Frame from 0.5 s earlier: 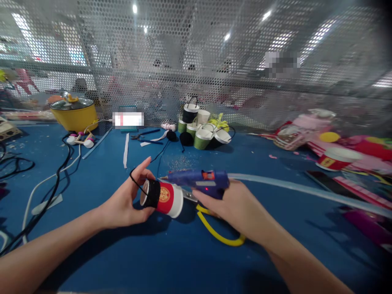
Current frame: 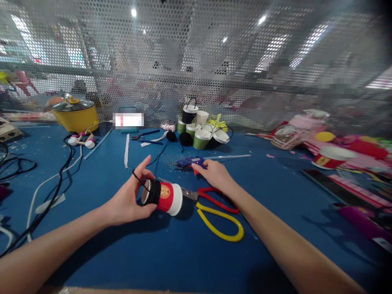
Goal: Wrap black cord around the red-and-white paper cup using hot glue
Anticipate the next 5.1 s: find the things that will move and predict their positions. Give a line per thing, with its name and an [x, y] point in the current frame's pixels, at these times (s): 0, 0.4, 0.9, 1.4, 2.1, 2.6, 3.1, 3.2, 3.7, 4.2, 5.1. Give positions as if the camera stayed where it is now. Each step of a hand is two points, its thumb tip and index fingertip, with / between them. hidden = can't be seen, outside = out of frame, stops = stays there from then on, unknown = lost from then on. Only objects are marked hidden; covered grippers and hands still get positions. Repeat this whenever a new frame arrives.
red-and-white paper cup: [163, 196] [164, 208] [170, 208] [171, 212] [167, 207] [165, 207] [166, 208] [165, 209] [171, 216] [168, 207] [164, 196]
blue hot glue gun: [192, 164] [199, 171] [199, 171] [199, 171] [199, 171] [199, 171] [199, 171] [199, 171] [199, 171] [199, 171] [201, 178]
black cord: [138, 178] [140, 178] [164, 168] [166, 179] [167, 180] [164, 179] [164, 180] [163, 180] [161, 175] [141, 180] [139, 175]
left hand: [154, 205]/[150, 157] [159, 208]/[154, 158] [159, 214]/[157, 162] [159, 219]/[160, 164] [165, 207]/[157, 167] [161, 199]/[157, 168] [164, 207]/[159, 168] [163, 208]/[158, 169] [167, 216]/[163, 193] [161, 207]/[147, 154] [157, 198]/[144, 152]
right hand: [192, 165]/[199, 171] [142, 191]/[145, 190] [166, 175]/[171, 181] [163, 180]/[170, 187] [168, 185]/[169, 189] [165, 186]/[166, 191] [165, 186]/[168, 192] [164, 188]/[165, 193] [153, 162]/[159, 167] [197, 155]/[197, 160] [193, 190]/[195, 193]

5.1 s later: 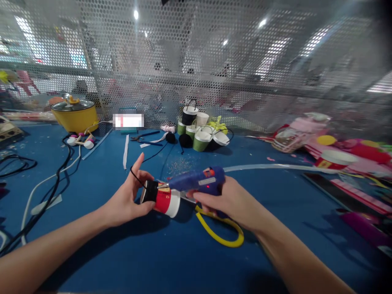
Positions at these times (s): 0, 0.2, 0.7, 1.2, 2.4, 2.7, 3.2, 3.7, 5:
blue hot glue gun: [199, 180] [200, 192] [198, 200] hidden [202, 195] [201, 195] [199, 205] [203, 198] [186, 169]
left hand: [154, 200]/[142, 153] [154, 199]/[140, 152] [155, 198]/[140, 152] [154, 198]/[141, 153] [153, 207]/[150, 158] [153, 209]/[151, 160] [153, 203]/[144, 154] [155, 205]/[147, 155] [156, 208]/[146, 156]
right hand: [192, 192]/[193, 196] [195, 199]/[196, 207] [194, 206]/[197, 210] unknown

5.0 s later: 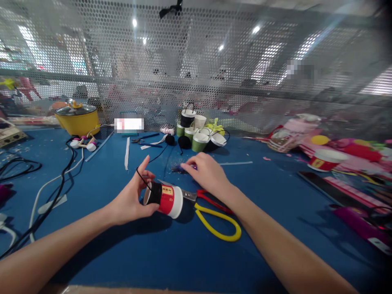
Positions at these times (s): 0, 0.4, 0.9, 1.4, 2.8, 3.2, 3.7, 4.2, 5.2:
red-and-white paper cup: [164, 198] [166, 202] [169, 211] [171, 210] [164, 209] [170, 215] [168, 216] [166, 202] [159, 192]
blue hot glue gun: [186, 167] [190, 170] [199, 174] [199, 174] [199, 174] [199, 174] [199, 174] [194, 166] [196, 192]
black cord: [142, 177] [154, 169] [167, 183] [170, 179] [164, 183] [165, 174] [146, 181] [143, 178] [139, 172]
left hand: [158, 204]/[148, 156] [158, 207]/[149, 156] [159, 217]/[154, 161] [161, 225]/[156, 164] [163, 207]/[160, 170] [165, 215]/[166, 187] [158, 215]/[156, 161] [160, 204]/[147, 156] [155, 195]/[141, 155]
right hand: [181, 166]/[185, 172] [156, 179]/[160, 185] [163, 181]/[171, 186] [167, 182]/[173, 190] [164, 189]/[169, 195] [163, 175]/[166, 180] [180, 158]/[182, 165] [198, 177]/[197, 168] [197, 198]/[191, 205]

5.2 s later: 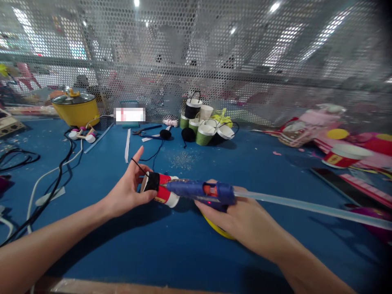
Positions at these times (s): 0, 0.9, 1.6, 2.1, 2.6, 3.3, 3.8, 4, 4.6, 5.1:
red-and-white paper cup: [160, 189] [161, 189] [164, 191] [161, 188] [162, 188] [167, 193] [164, 190] [164, 190] [165, 192] [171, 202]
blue hot glue gun: [203, 192] [205, 193] [208, 188] [205, 194] [205, 195] [206, 181] [199, 155] [194, 158] [198, 161] [202, 165]
black cord: [139, 167] [141, 169] [142, 172] [141, 167] [140, 168] [143, 175] [140, 166] [141, 166] [155, 155] [163, 160]
left hand: [156, 191]/[141, 148] [157, 194]/[146, 148] [158, 198]/[152, 150] [157, 192]/[146, 148] [157, 194]/[145, 148] [158, 200]/[153, 152] [157, 193]/[145, 148] [158, 194]/[145, 149] [159, 196]/[148, 149] [163, 208]/[155, 152]
right hand: [202, 197]/[196, 203] [203, 198]/[204, 206] [206, 196]/[203, 204] [202, 200]/[202, 205] [201, 201]/[203, 207] [201, 189]/[200, 196] [197, 158]/[206, 168] [194, 159]/[202, 167] [159, 165]/[165, 172] [165, 173]/[173, 180]

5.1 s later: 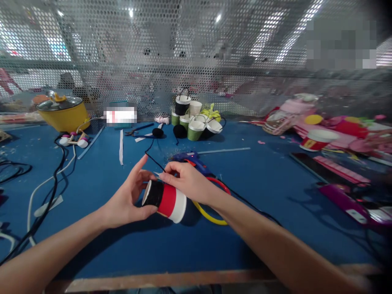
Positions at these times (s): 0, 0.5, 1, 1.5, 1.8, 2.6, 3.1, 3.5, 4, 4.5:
red-and-white paper cup: [165, 200] [168, 206] [166, 204] [164, 208] [166, 207] [163, 208] [169, 230] [165, 205] [159, 195] [155, 188]
blue hot glue gun: [191, 160] [191, 160] [191, 160] [191, 160] [191, 160] [191, 160] [191, 160] [188, 162] [189, 157] [193, 184]
black cord: [156, 162] [163, 170] [164, 174] [163, 178] [163, 178] [157, 177] [142, 181] [137, 183] [134, 178] [132, 173]
left hand: [158, 206]/[147, 155] [159, 216]/[153, 161] [162, 216]/[158, 167] [159, 202]/[157, 171] [161, 207]/[159, 168] [158, 207]/[155, 171] [159, 229]/[165, 174] [158, 207]/[144, 156] [152, 201]/[141, 154] [149, 192]/[135, 148]
right hand: [158, 174]/[166, 179] [162, 178]/[172, 186] [164, 179]/[172, 188] [161, 186]/[166, 192] [163, 185]/[172, 192] [158, 185]/[163, 191] [146, 159]/[153, 165] [197, 169]/[197, 167] [190, 167]/[195, 169] [188, 190]/[192, 201]

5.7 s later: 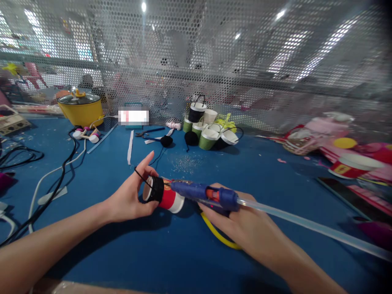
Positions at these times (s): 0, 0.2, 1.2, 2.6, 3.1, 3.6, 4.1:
red-and-white paper cup: [164, 194] [165, 195] [163, 192] [167, 197] [166, 198] [164, 212] [171, 211]
blue hot glue gun: [207, 195] [208, 195] [206, 207] [215, 187] [197, 161] [202, 171] [202, 171]
black cord: [141, 176] [141, 177] [141, 174] [142, 178] [141, 178] [139, 178] [160, 171]
left hand: [158, 201]/[153, 150] [158, 202]/[154, 151] [156, 200]/[151, 151] [157, 205]/[157, 155] [156, 205]/[155, 155] [158, 208]/[156, 153] [159, 217]/[159, 158]
right hand: [204, 201]/[204, 209] [207, 201]/[208, 211] [203, 212]/[205, 218] [207, 194]/[213, 208] [196, 162]/[204, 174] [146, 191]/[148, 196] [165, 181]/[174, 188]

